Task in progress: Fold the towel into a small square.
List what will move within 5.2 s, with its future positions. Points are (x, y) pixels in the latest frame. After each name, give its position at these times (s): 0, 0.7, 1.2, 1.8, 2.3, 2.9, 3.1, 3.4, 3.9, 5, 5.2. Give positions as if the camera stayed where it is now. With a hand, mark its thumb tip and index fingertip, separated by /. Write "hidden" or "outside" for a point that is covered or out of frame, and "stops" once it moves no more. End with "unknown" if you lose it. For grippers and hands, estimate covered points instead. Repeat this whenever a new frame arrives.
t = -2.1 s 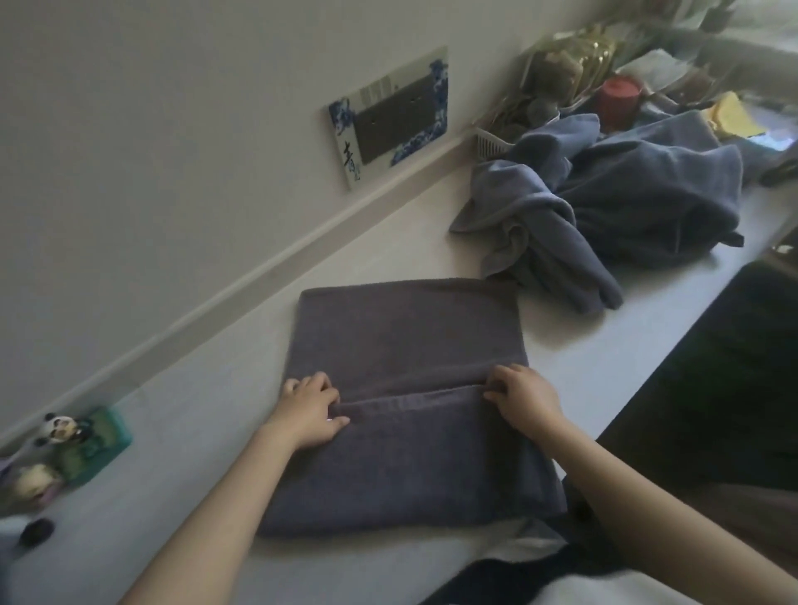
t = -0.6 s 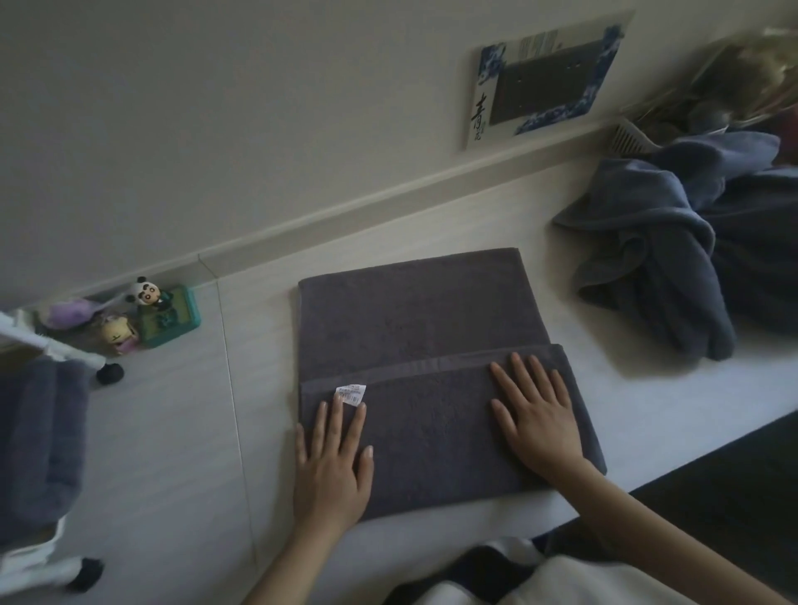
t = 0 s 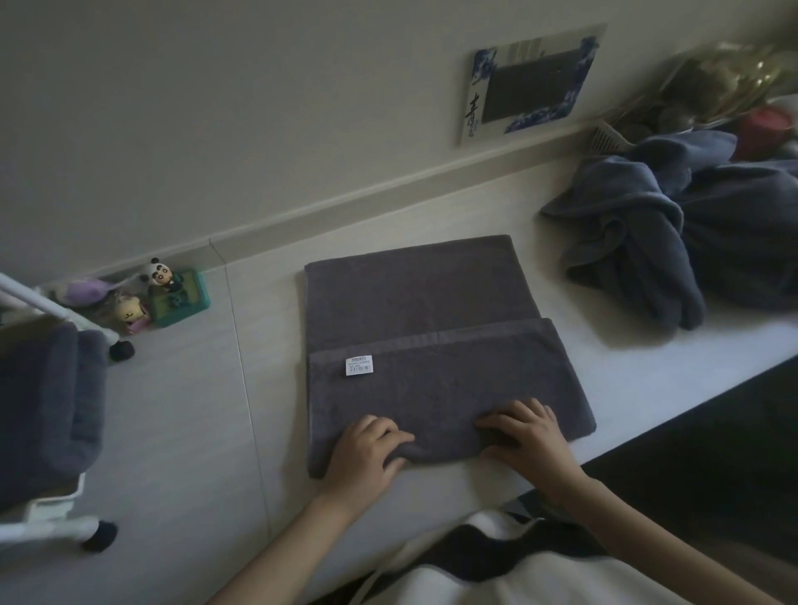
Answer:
gray-purple towel: (430, 352) (406, 392) (404, 358) (401, 348) (402, 351) (408, 351) (410, 351) (426, 341) (494, 317) (518, 322) (520, 319)
left hand: (405, 462)/(411, 439) (367, 404)/(370, 405) (367, 318)/(348, 325) (393, 357)/(381, 330) (348, 359)/(326, 332) (315, 353)/(297, 364) (316, 333)/(308, 346) (359, 297)/(321, 287) (520, 291)/(473, 259) (497, 320)/(470, 296) (491, 324)/(466, 299)
right hand: (484, 442)/(480, 425) (454, 384)/(472, 390) (442, 312)/(452, 301) (402, 343)/(401, 321) (438, 331)/(448, 297) (384, 341)/(394, 318) (381, 340)/(390, 318) (460, 311)/(450, 302) (550, 288)/(518, 300) (533, 315)/(528, 304) (527, 310)/(525, 271)

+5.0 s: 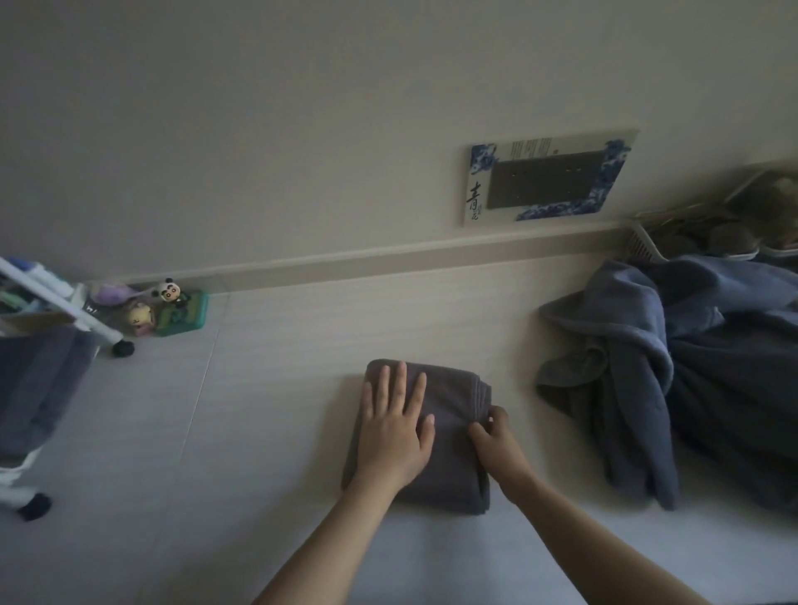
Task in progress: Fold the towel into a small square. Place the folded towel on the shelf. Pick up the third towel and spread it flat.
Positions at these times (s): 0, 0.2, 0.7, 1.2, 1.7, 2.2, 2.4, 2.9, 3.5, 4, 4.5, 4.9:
gray-purple towel: (426, 437) (426, 437) (426, 436) (405, 435) (248, 398) (67, 367) (37, 368) (2, 370) (8, 378) outside stops
left hand: (427, 421)/(416, 385) (423, 422)/(413, 386) (426, 418)/(419, 384) (369, 433)/(367, 441) (177, 414)/(187, 417) outside/(2, 413) outside outside outside (94, 342)/(65, 324) (422, 329)/(428, 327) (602, 345)/(612, 350)
right hand: (469, 427)/(475, 411) (456, 421)/(472, 377) (439, 422)/(467, 380) (414, 441)/(441, 439) (245, 427)/(268, 367) (50, 365)/(57, 331) (13, 340)/(32, 318) outside/(33, 305) (9, 305)/(37, 303) (137, 300)/(131, 299) (487, 339)/(479, 333) (688, 379)/(684, 365)

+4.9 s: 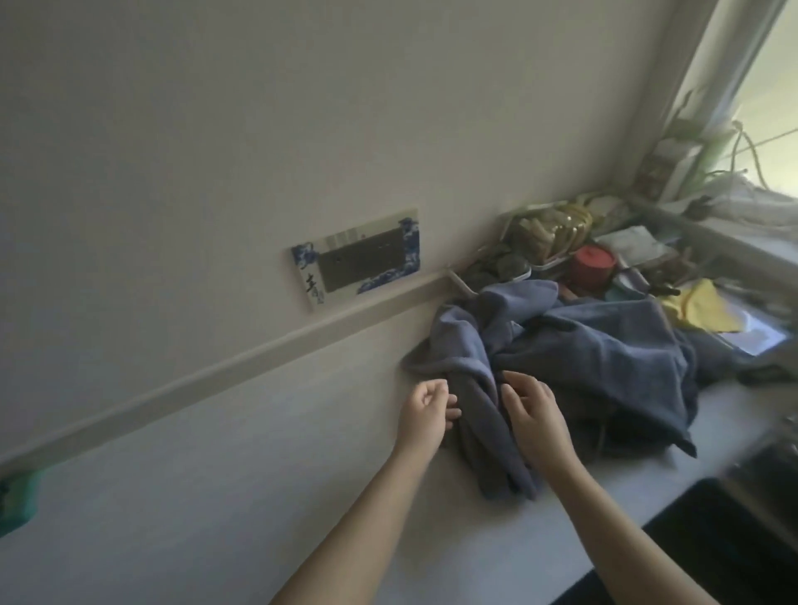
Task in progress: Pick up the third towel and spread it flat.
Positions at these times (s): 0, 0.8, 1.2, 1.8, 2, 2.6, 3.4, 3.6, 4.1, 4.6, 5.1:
gray-purple towel: (476, 368) (462, 376) (356, 458) (250, 509) (263, 500) (275, 451) (185, 522) (231, 519) (273, 543) (314, 537) (311, 538)
left hand: (443, 380)/(452, 381) (377, 351)/(380, 350) (160, 411)/(172, 402) (14, 462)/(62, 516) (36, 442)/(25, 489) (23, 438)/(95, 440) outside outside (57, 487)/(61, 491) (78, 584)/(64, 540) (1, 547)/(28, 557)
right hand: (505, 386)/(503, 374) (412, 388)/(410, 380) (271, 417)/(277, 430) (149, 365)/(146, 386) (155, 388)/(142, 409) (135, 311)/(123, 353) (102, 355)/(90, 394) (148, 382)/(172, 411) (238, 391)/(246, 389) (169, 494)/(187, 473) (176, 496)/(189, 474)

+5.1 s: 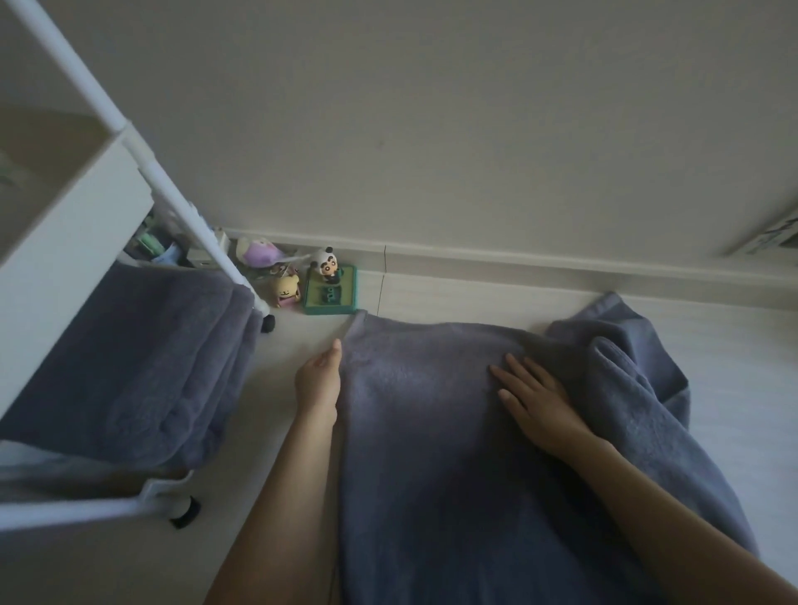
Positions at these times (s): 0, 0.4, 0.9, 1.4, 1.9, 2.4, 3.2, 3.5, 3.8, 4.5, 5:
gray-purple towel: (530, 468) (533, 476) (523, 497) (510, 503) (492, 512) (481, 502) (471, 514) (495, 499) (545, 517) outside (789, 576)
left hand: (338, 338)/(347, 355) (358, 401)/(368, 410) (296, 443)/(283, 443) (359, 476)/(338, 426) (382, 476)/(361, 430) (497, 460)/(478, 420) (576, 398)/(553, 375) (620, 377)/(595, 374) (691, 335)/(674, 344) outside outside
right hand: (498, 388)/(492, 363) (483, 432)/(482, 414) (459, 447)/(467, 407) (424, 468)/(432, 421) (479, 475)/(485, 430) (646, 476)/(656, 495) (611, 453)/(600, 446) (629, 427)/(605, 431) (770, 406)/(711, 400) outside outside

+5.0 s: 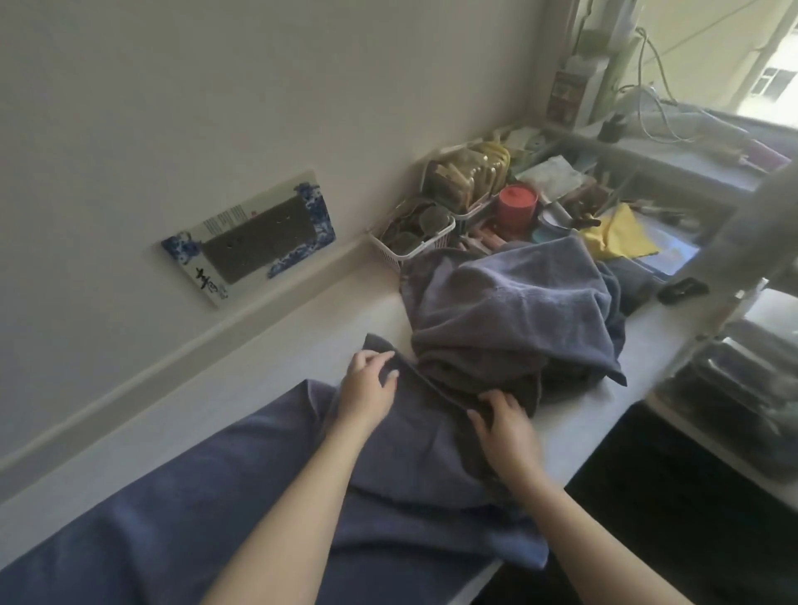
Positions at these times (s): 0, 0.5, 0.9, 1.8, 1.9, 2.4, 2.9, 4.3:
gray-purple towel: (337, 505) (357, 499) (341, 505) (515, 326) (510, 334) (292, 519) outside outside
left hand: (389, 372)/(381, 357) (420, 370)/(426, 380) (405, 389)/(401, 373) (535, 116)/(530, 119) (524, 122)/(519, 125) (217, 246)/(238, 266) outside outside
right hand: (470, 411)/(481, 403) (470, 431)/(473, 419) (465, 407)/(465, 406) (689, 151)/(671, 191) (669, 158)/(646, 191) (311, 324)/(308, 351) outside (92, 504)/(117, 500)

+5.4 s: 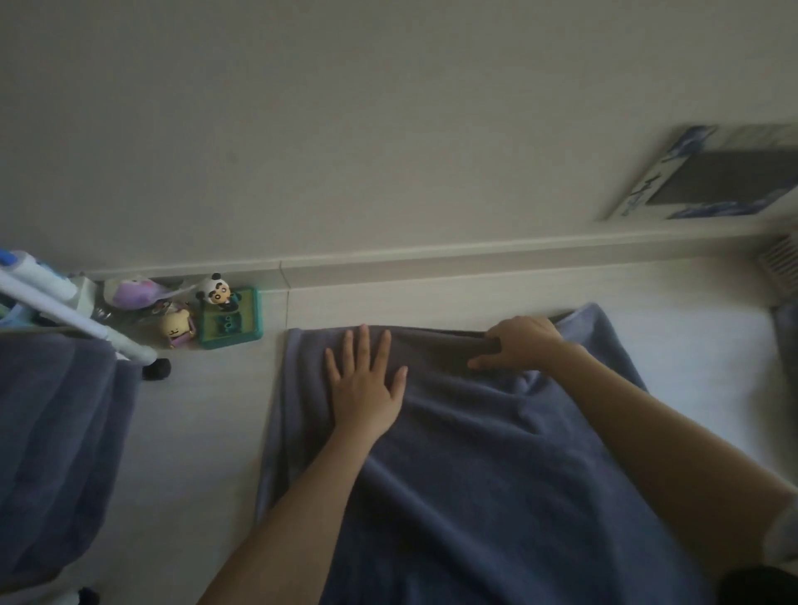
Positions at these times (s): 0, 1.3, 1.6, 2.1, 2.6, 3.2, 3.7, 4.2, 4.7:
gray-purple towel: (468, 462) (495, 443) (500, 447) (516, 468) (511, 482) (497, 490) (493, 499) (476, 463) (442, 454)
left hand: (401, 369)/(381, 337) (500, 378)/(475, 341) (492, 382)/(465, 358) (358, 507)/(324, 490) (293, 520)/(278, 537) (283, 556)/(273, 567) (315, 552)/(314, 515) (435, 518)/(414, 474) (416, 514)/(390, 463)
right hand: (466, 360)/(492, 352) (591, 339)/(592, 312) (596, 363)/(588, 333) (520, 471)/(505, 456) (480, 467)/(484, 430) (460, 508)/(478, 450) (475, 550)/(484, 509) (614, 589)/(614, 603) (642, 557)/(664, 561)

